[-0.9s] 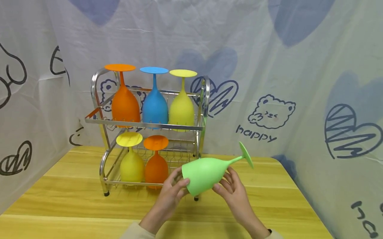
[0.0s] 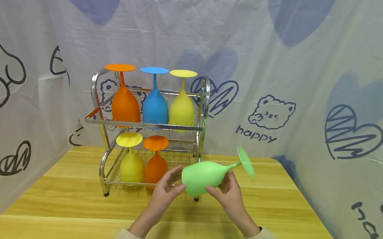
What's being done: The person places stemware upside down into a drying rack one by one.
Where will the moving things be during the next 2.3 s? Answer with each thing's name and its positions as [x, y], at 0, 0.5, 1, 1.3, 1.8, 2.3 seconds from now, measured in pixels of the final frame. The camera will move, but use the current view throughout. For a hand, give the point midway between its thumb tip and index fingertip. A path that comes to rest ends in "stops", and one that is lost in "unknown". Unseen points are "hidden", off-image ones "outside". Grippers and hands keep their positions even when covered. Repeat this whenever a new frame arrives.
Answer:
green plastic wine glass: [213, 174] [207, 170] [192, 165] [185, 164] [180, 162] [178, 161]
left hand: [183, 172] [143, 173] [98, 163] [103, 164] [107, 157] [107, 157]
right hand: [209, 171] [202, 168] [188, 163] [185, 162] [180, 161] [178, 162]

